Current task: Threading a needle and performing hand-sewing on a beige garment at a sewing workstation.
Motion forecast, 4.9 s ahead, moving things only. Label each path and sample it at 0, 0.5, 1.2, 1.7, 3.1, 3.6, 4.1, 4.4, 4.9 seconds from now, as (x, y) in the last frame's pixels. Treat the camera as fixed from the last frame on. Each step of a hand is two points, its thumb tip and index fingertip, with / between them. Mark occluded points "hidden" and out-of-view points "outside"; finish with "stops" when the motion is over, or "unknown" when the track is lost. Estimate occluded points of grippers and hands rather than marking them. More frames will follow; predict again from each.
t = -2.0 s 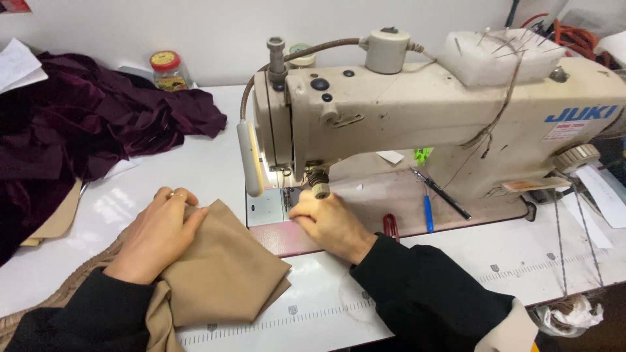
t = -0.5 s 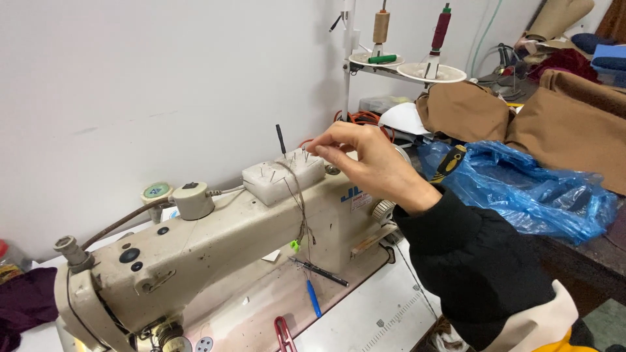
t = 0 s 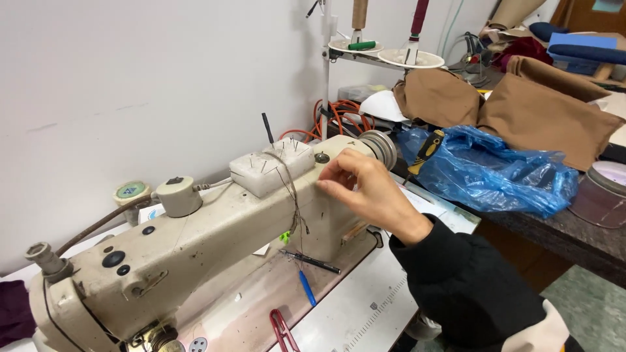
hand-sewing needle: hidden hidden (278, 150) (307, 189) (272, 203) (308, 222) (288, 214) (293, 214) (300, 215)
right hand: (322, 184)/(323, 180) (316, 153)/(313, 149) (278, 150)/(283, 153) (311, 182)/(315, 190) (309, 144)/(310, 148) (310, 218)/(317, 220) (316, 257)/(316, 256) (303, 255)/(304, 256) (394, 187)/(392, 189)

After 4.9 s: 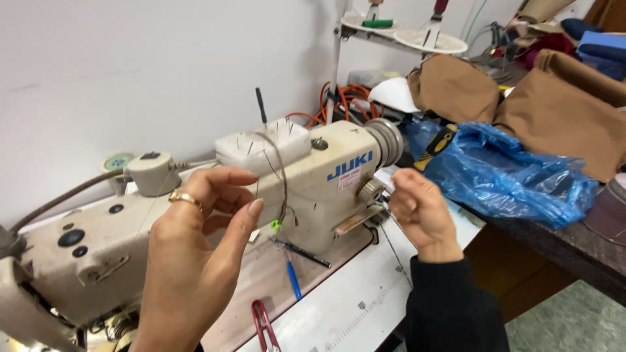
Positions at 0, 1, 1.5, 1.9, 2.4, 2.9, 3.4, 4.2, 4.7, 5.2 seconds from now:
hand-sewing needle: (286, 201) (303, 204) (296, 200) (290, 196) (307, 198) (288, 302) outside outside outside outside
length of thin beige thread: hidden (369, 187) (354, 178) (450, 71) (395, 176) (321, 314) (263, 344) outside outside outside
left hand: (255, 205)/(255, 184) (276, 209)/(300, 205) (272, 206)/(295, 200) (262, 209)/(288, 198) (283, 219)/(305, 202) (251, 344)/(273, 328) outside outside outside outside
right hand: (397, 180)/(394, 182) (367, 190)/(368, 194) (353, 177)/(354, 183) (453, 67)/(455, 76) outside (330, 304)/(322, 311) (273, 333)/(269, 340) outside outside outside

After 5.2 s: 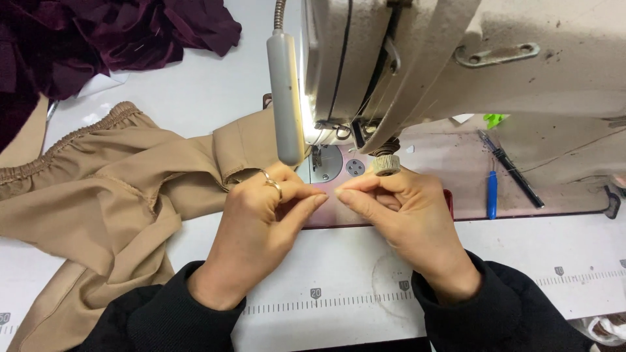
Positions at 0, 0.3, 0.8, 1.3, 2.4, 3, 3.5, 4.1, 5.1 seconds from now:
hand-sewing needle: (326, 197) (327, 197) (330, 194) (334, 199) (335, 200) (336, 201) (337, 201) (340, 204) (340, 196)
length of thin beige thread: (333, 192) (342, 181) (338, 185) (339, 189) (338, 192) (338, 193) (338, 194) (338, 195) (340, 189)
left hand: (321, 198)/(325, 198) (323, 201)/(337, 177) (333, 210)/(334, 206) (337, 215)/(336, 210) (339, 216)/(338, 211) (339, 216)/(338, 212) (340, 217)/(337, 212) (340, 217)/(341, 214) (336, 218)/(339, 195)
right hand: (340, 194)/(335, 199) (351, 185)/(347, 189) (351, 186)/(343, 186) (349, 187)/(337, 194) (346, 190)/(340, 201) (346, 189)/(340, 200) (347, 190)/(339, 200) (344, 193)/(338, 205) (344, 203)/(349, 207)

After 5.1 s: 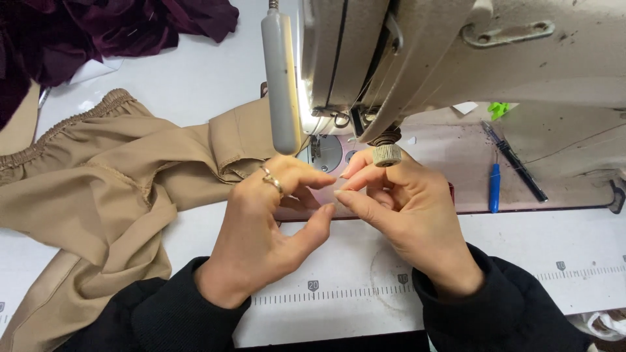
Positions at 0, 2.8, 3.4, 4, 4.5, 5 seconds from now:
hand-sewing needle: (337, 187) (320, 164) (319, 168) (319, 170) (397, 220) outside
length of thin beige thread: (337, 180) (313, 179) hidden hidden hidden outside
left hand: (333, 209)/(337, 186) (316, 178)/(317, 190) (310, 176)/(310, 188) (308, 176)/(309, 188) (393, 224)/(388, 247) outside
right hand: (342, 194)/(347, 198) (445, 323)/(451, 340) (478, 335)/(478, 345) (514, 332)/(508, 333) outside unknown

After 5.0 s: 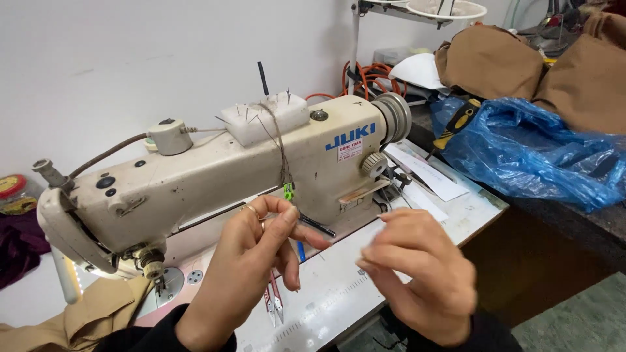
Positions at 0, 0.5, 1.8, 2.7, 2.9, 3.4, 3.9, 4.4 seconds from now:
red thread snips: (274, 298) (274, 298) (274, 298) hidden hidden (265, 298) (301, 220) (341, 135)
hand-sewing needle: (294, 204) (329, 200) (271, 203) (352, 157) (337, 165) (297, 186) (248, 212) (269, 207)
length of thin beige thread: (337, 241) (338, 221) (367, 142) hidden hidden hidden (262, 204) (292, 170)
left hand: (293, 207)/(293, 222) (329, 201)/(329, 217) (272, 204)/(275, 215) (350, 159)/(357, 162) (317, 164)/(300, 183) (251, 208)/(253, 212) (247, 216)/(257, 222) (265, 212)/(275, 222)
right hand: (366, 263)/(371, 254) (345, 234)/(348, 225) (501, 35)/(498, 44) unknown

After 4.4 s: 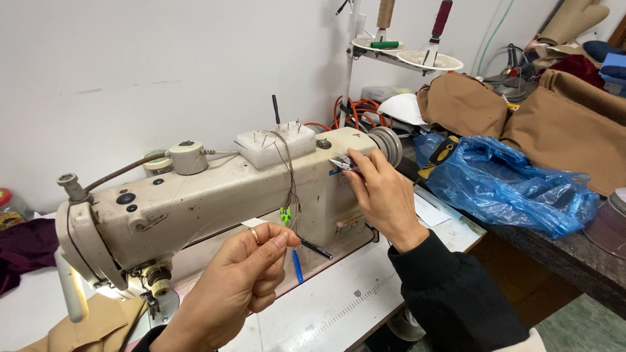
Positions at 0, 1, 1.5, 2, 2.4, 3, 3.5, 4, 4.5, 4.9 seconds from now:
red thread snips: (348, 166) (292, 301) (259, 323) stops
hand-sewing needle: (289, 231) (207, 247) outside outside outside hidden hidden hidden hidden hidden
length of thin beige thread: (311, 198) (239, 279) outside (158, 326) (174, 315) outside (169, 337) (172, 343) (185, 349) (183, 348)
left hand: (285, 235)/(293, 246) (205, 253)/(220, 253) outside outside outside outside outside outside/(151, 346) outside outside/(175, 343)
right hand: (346, 172)/(350, 150) (294, 311)/(292, 290) (273, 319)/(268, 322) (257, 264)/(252, 271) (292, 244)/(294, 254) outside/(141, 330) (192, 324)/(194, 325) (190, 337)/(191, 341) (186, 342)/(186, 343) outside

